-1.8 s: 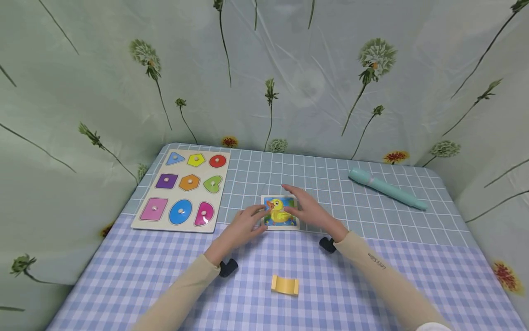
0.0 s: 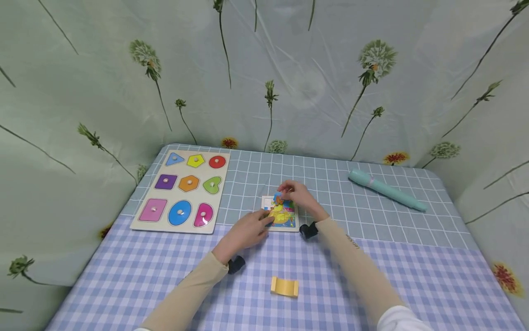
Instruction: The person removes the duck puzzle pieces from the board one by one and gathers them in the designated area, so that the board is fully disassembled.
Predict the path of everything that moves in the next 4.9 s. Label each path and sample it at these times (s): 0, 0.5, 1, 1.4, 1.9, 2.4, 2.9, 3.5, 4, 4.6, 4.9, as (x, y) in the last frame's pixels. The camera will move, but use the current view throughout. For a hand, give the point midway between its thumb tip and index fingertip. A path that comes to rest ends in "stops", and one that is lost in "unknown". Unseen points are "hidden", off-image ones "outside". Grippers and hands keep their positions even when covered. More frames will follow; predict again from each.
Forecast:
blue puzzle piece with orange duck beak: (279, 198) (306, 202) (306, 202) hidden hidden hidden (305, 202) stops
puzzle piece with yellow duck head: (279, 204) (279, 204) (279, 204) (279, 204) (282, 203) (283, 200) (322, 201) (315, 202) hidden hidden hidden
left hand: (270, 226) (270, 226) (276, 225) (278, 227) stops
right hand: (278, 195) (305, 198) (305, 199) (278, 202) (276, 204) (283, 196) (322, 197) (318, 200) (294, 202) (285, 208) (285, 204)

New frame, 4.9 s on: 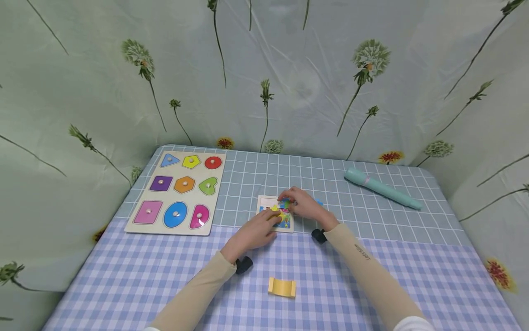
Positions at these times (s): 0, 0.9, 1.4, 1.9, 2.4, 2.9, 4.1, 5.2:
blue sky corner puzzle piece: (285, 203) (329, 199) (326, 203) (323, 202) (328, 203) stops
puzzle piece with duck tail and pink flower: (285, 212) (285, 212) (285, 212) (285, 212) (285, 212) (285, 211) (329, 215) hidden
right hand: (282, 204) (328, 196) (327, 202) (321, 200) (286, 211) (283, 213) (328, 213) (302, 212)

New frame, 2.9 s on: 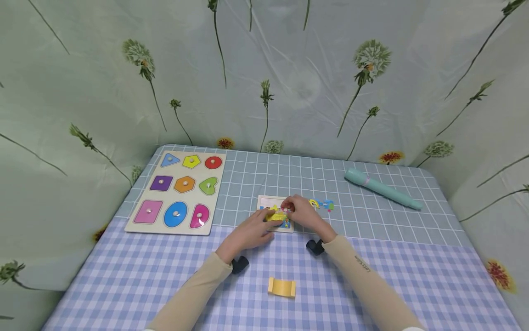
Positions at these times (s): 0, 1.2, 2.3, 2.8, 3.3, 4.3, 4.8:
puzzle piece with duck tail and pink flower: (285, 211) (329, 216) hidden (329, 215) stops
yellow duck body puzzle piece: (276, 213) (276, 213) (276, 213) (275, 213) (275, 211) (318, 211) (316, 214)
right hand: (283, 213) (328, 213) (302, 212) (276, 211) (274, 209) (319, 206) (318, 209)

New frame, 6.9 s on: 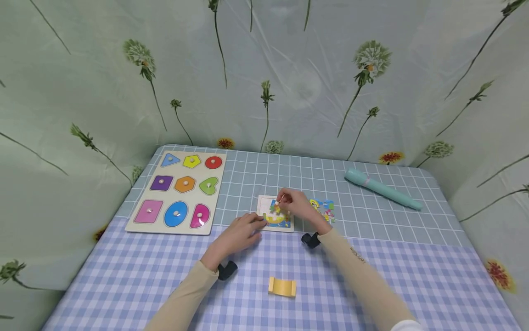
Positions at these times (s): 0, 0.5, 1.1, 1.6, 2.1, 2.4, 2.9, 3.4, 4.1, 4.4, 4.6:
puzzle piece with duck chest and greenery: (276, 207) (304, 213) (303, 213) hidden hidden hidden (305, 213) stops
blue water corner puzzle piece: (285, 223) (285, 223) (285, 223) (286, 223) (285, 221) (293, 218) (329, 225) stops
left hand: (262, 230) (262, 230) (264, 227) (273, 231) (273, 232) (272, 231) (273, 232) (268, 232) (261, 234) stops
right hand: (276, 205) (305, 211) (301, 212) (285, 220) (281, 221) (294, 215) (331, 224) (333, 226) (280, 220) (274, 222) (274, 221)

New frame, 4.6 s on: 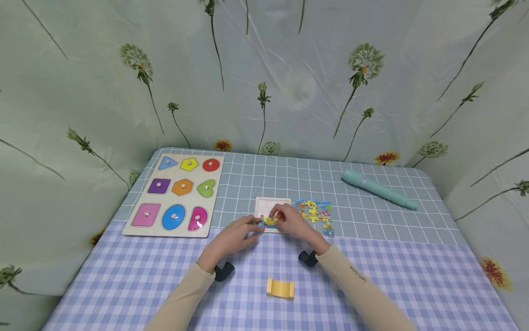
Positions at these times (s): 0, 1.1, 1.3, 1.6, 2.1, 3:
puzzle piece with duck belly and water: (271, 222) (313, 225) stops
right hand: (271, 222) (313, 225) (313, 226) (299, 222) (269, 220) (264, 216)

